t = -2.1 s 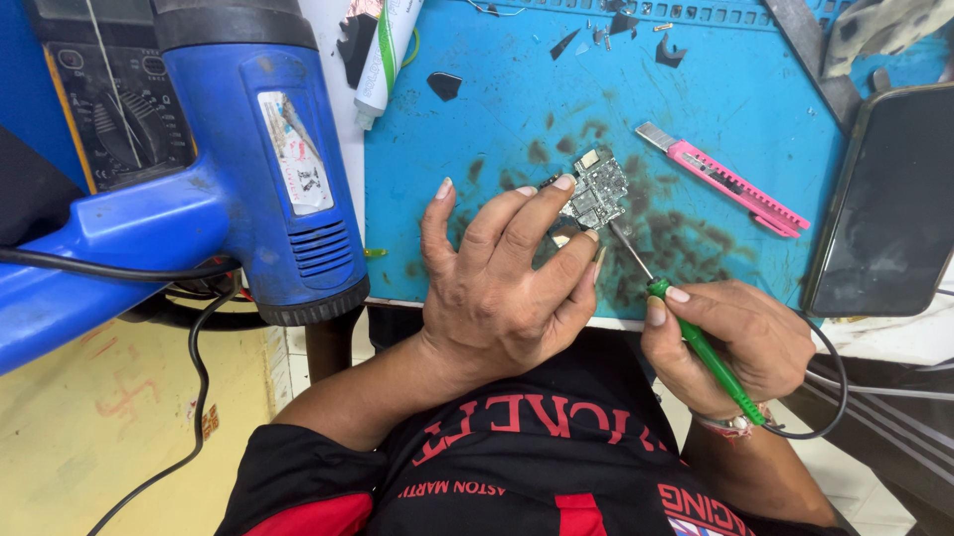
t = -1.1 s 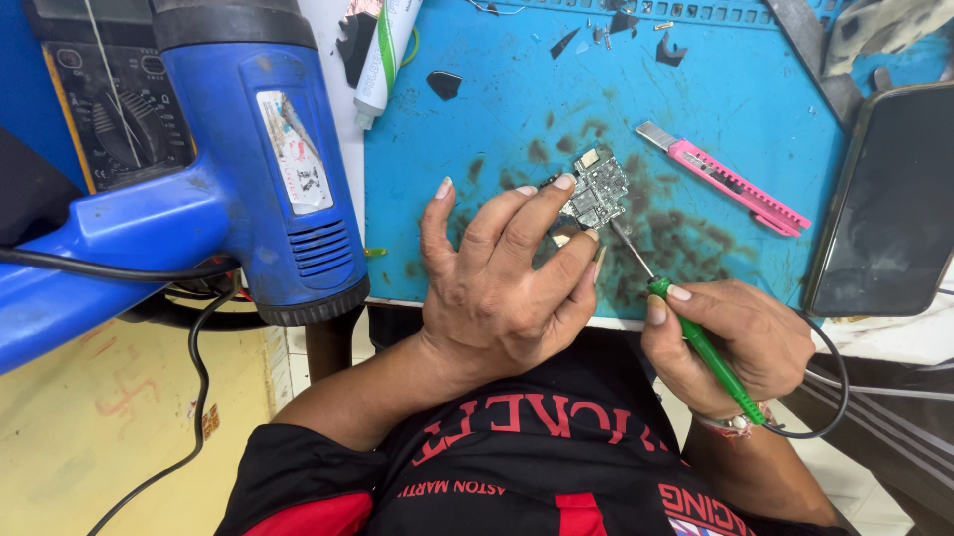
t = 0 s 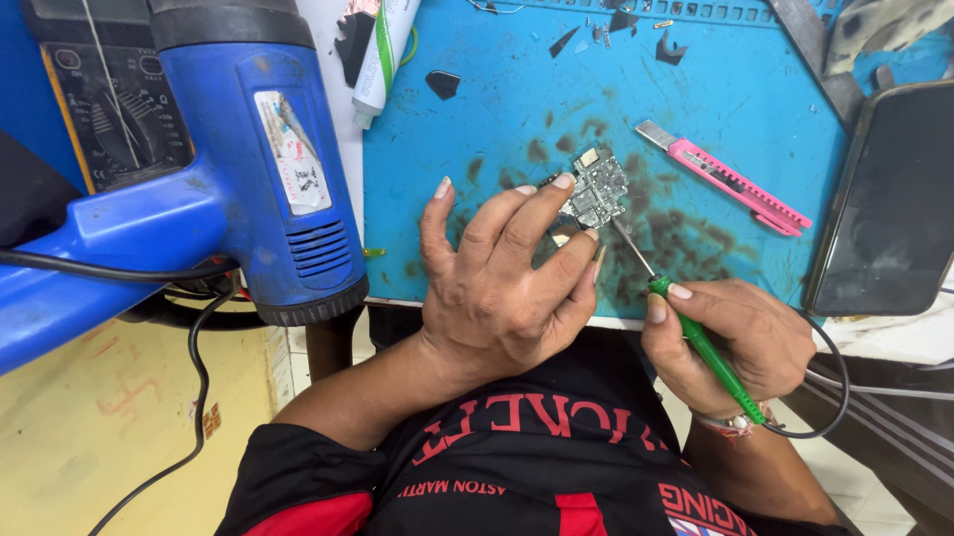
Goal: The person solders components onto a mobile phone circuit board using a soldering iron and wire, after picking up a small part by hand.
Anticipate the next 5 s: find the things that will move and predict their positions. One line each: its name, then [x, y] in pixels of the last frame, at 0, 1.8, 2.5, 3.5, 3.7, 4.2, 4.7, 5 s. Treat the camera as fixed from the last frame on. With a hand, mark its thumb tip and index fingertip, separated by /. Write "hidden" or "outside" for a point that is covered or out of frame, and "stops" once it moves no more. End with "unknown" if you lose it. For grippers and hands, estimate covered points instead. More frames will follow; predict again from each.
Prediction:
right hand: [657, 289]/[682, 291] [658, 288]/[683, 288] [671, 296]/[697, 294] [670, 291]/[701, 291] [664, 289]/[694, 288] [657, 288]/[688, 288] [666, 289]/[697, 289] [670, 286]/[700, 287]

